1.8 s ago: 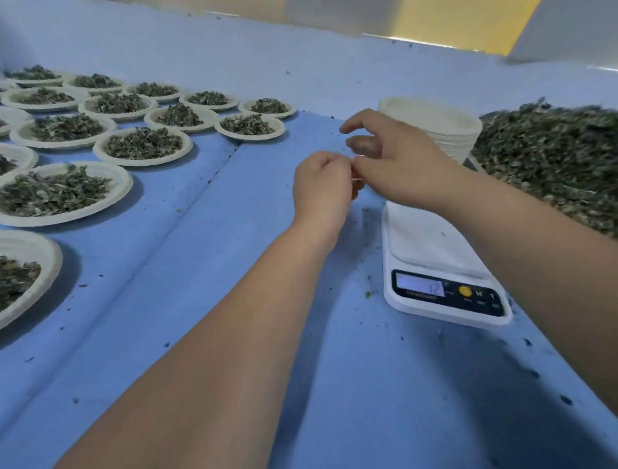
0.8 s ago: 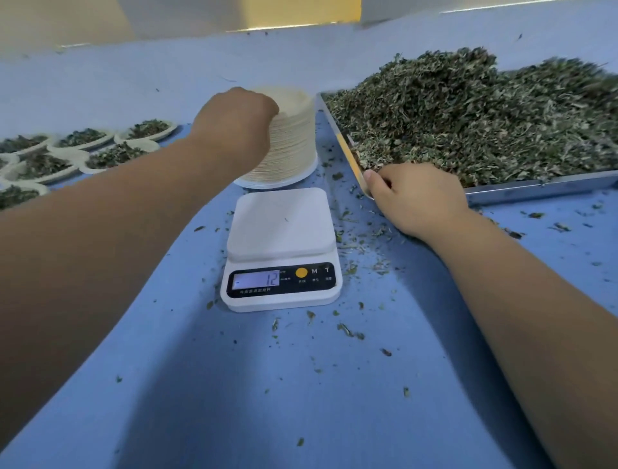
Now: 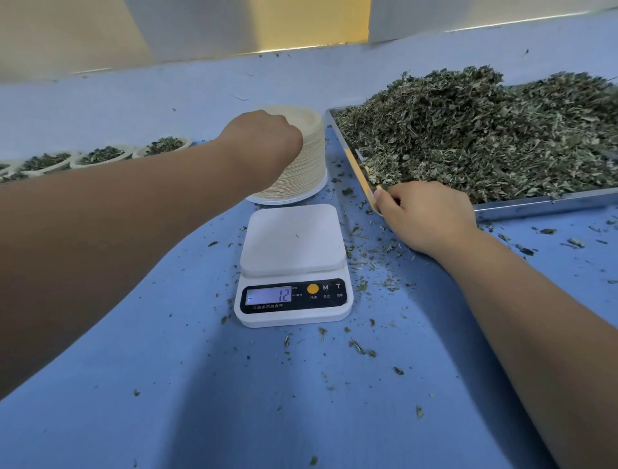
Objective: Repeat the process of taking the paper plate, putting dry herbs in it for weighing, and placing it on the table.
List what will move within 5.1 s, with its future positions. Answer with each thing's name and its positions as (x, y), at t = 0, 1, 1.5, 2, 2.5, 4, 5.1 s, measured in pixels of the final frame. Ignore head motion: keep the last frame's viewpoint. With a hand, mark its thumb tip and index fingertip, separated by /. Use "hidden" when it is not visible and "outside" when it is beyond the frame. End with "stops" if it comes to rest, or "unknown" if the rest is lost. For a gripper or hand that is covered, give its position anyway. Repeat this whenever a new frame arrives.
beige paper plate: (292, 120) (294, 126) (292, 194) (276, 229) (268, 239) stops
left hand: (254, 150)/(265, 151) (227, 145)/(248, 132) (237, 208)/(240, 187) (225, 233)/(219, 207) (215, 228)/(231, 230) (211, 206)/(224, 201) (210, 207)/(231, 205)
right hand: (381, 185)/(403, 216) (386, 187)/(396, 208) (346, 192)/(342, 161) (358, 211)/(332, 196) (402, 204)/(370, 183) (393, 186)/(396, 195) (375, 152)/(400, 182)

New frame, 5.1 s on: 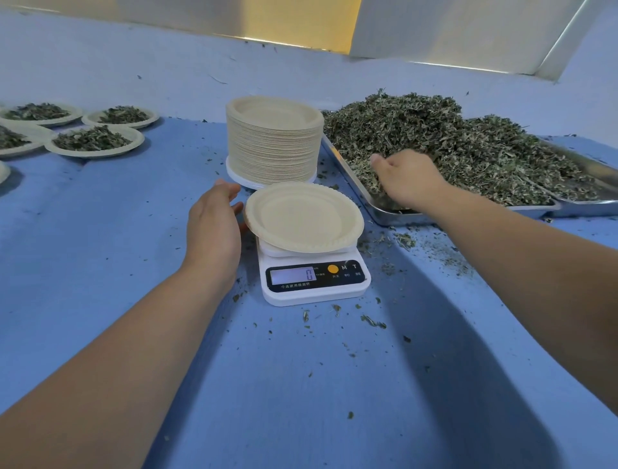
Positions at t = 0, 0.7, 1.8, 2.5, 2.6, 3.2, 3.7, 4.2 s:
bunch of dried herbs: (386, 187) (299, 206) (299, 217) stops
bunch of dried herbs: hidden hidden hidden hidden (371, 182) (295, 194) stops
left hand: (219, 184)/(240, 184) (227, 186)/(236, 178) (227, 189)/(240, 183) (230, 188)/(242, 181) (229, 188)/(242, 181) (229, 186)/(244, 180) (231, 189)/(244, 183) (233, 193)/(250, 187)
right hand: (373, 153)/(393, 183) (275, 163)/(301, 198) (363, 177)/(350, 166) (378, 183)/(373, 191) (372, 182)/(362, 181) (314, 191)/(287, 182) (378, 185)/(377, 190) (411, 196)/(421, 206)

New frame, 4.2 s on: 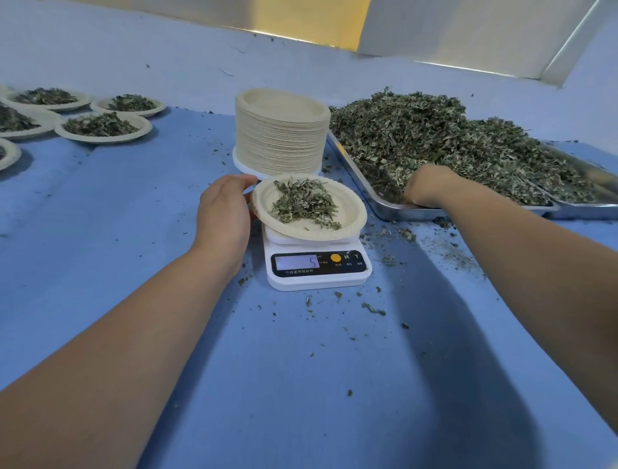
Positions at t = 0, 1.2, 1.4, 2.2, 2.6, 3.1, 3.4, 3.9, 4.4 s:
bunch of dried herbs: hidden (371, 152) (340, 172) (311, 207) (319, 208) stops
left hand: (240, 182)/(257, 176) (242, 183)/(261, 179) (243, 183)/(262, 180) (242, 183)/(258, 177) (248, 181)/(265, 179) (279, 179)/(302, 191) (287, 185)/(310, 203) (277, 184)/(306, 197) (247, 178)/(272, 176)
right hand: (413, 192)/(423, 202) (372, 139)/(372, 133) (345, 161)/(344, 152) (297, 197)/(290, 186) (308, 177)/(303, 175) (344, 197)/(340, 206) (341, 202)/(337, 212) (385, 167)/(382, 189) (382, 191)/(400, 222)

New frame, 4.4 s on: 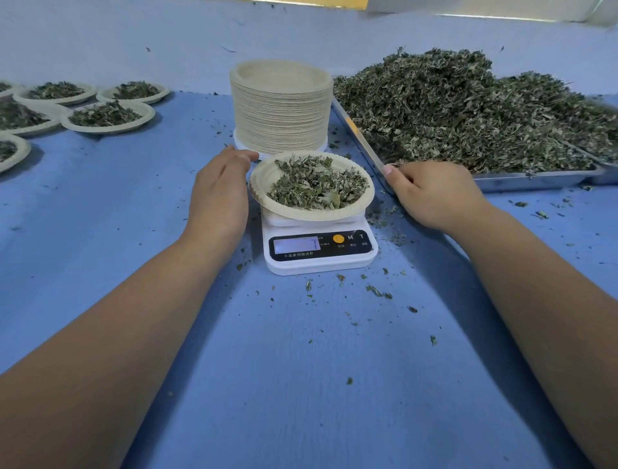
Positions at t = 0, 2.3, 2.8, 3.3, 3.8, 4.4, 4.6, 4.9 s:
beige paper plate: (312, 186) (75, 163) (68, 152) (72, 155) stops
beige paper plate: (282, 77) (282, 77) (282, 77) (282, 77) (282, 77) (301, 71) (306, 72) (305, 58)
left hand: (241, 158)/(267, 154) outside (36, 172)/(36, 151) (226, 142)/(238, 116) (282, 105)/(294, 99) (274, 101)/(302, 80) (283, 92)/(325, 63) (268, 75)/(277, 76)
right hand: (390, 164)/(412, 197) (74, 184)/(113, 174) (81, 170)/(113, 146) (272, 145)/(283, 122) (400, 157)/(410, 186) (401, 157)/(412, 193) stops

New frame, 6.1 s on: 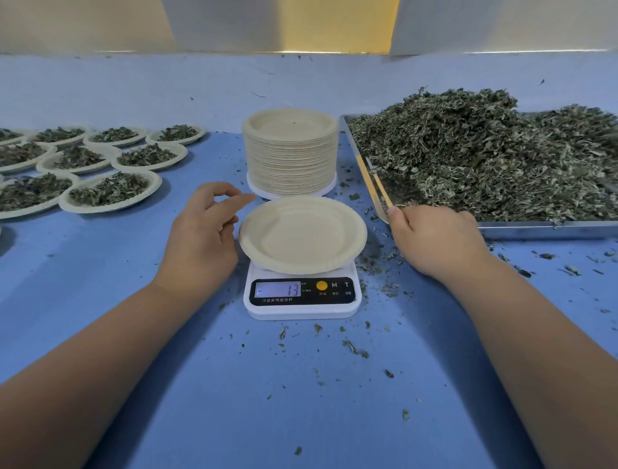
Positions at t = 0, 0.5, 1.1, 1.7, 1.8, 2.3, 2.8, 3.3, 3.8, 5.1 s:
left hand: (222, 225)/(248, 197) (218, 213)/(232, 187) (221, 202)/(236, 195) (222, 205)/(239, 197) (223, 206)/(241, 197) (225, 205)/(244, 194) (225, 204)/(246, 198) stops
right hand: (397, 201)/(412, 239) (395, 203)/(407, 229) (387, 177)/(394, 191) (374, 177)/(383, 169) (376, 176)/(381, 172) (381, 169)/(384, 162) (370, 177)/(385, 188) (398, 173)/(402, 173) (385, 169)/(407, 191) (373, 194)/(402, 221)

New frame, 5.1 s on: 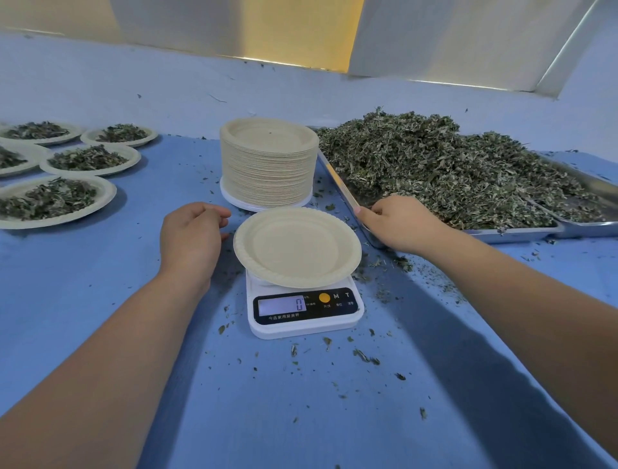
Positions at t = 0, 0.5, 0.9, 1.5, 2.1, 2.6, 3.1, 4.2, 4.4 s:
bunch of dried herbs: hidden (383, 212) (356, 159) (300, 246) stops
left hand: (211, 222)/(232, 212) (209, 221)/(229, 211) (209, 222)/(231, 210) (217, 222)/(237, 213) (216, 226)/(236, 219) (214, 228)/(234, 220) (215, 236)/(235, 222) stops
right hand: (356, 206)/(383, 231) (383, 182)/(400, 205) (357, 117)/(381, 144) (317, 153)/(332, 193) (370, 206)/(387, 235) (371, 205)/(386, 229) (348, 176)/(354, 164) (357, 188)/(365, 173) (355, 196)/(358, 195)

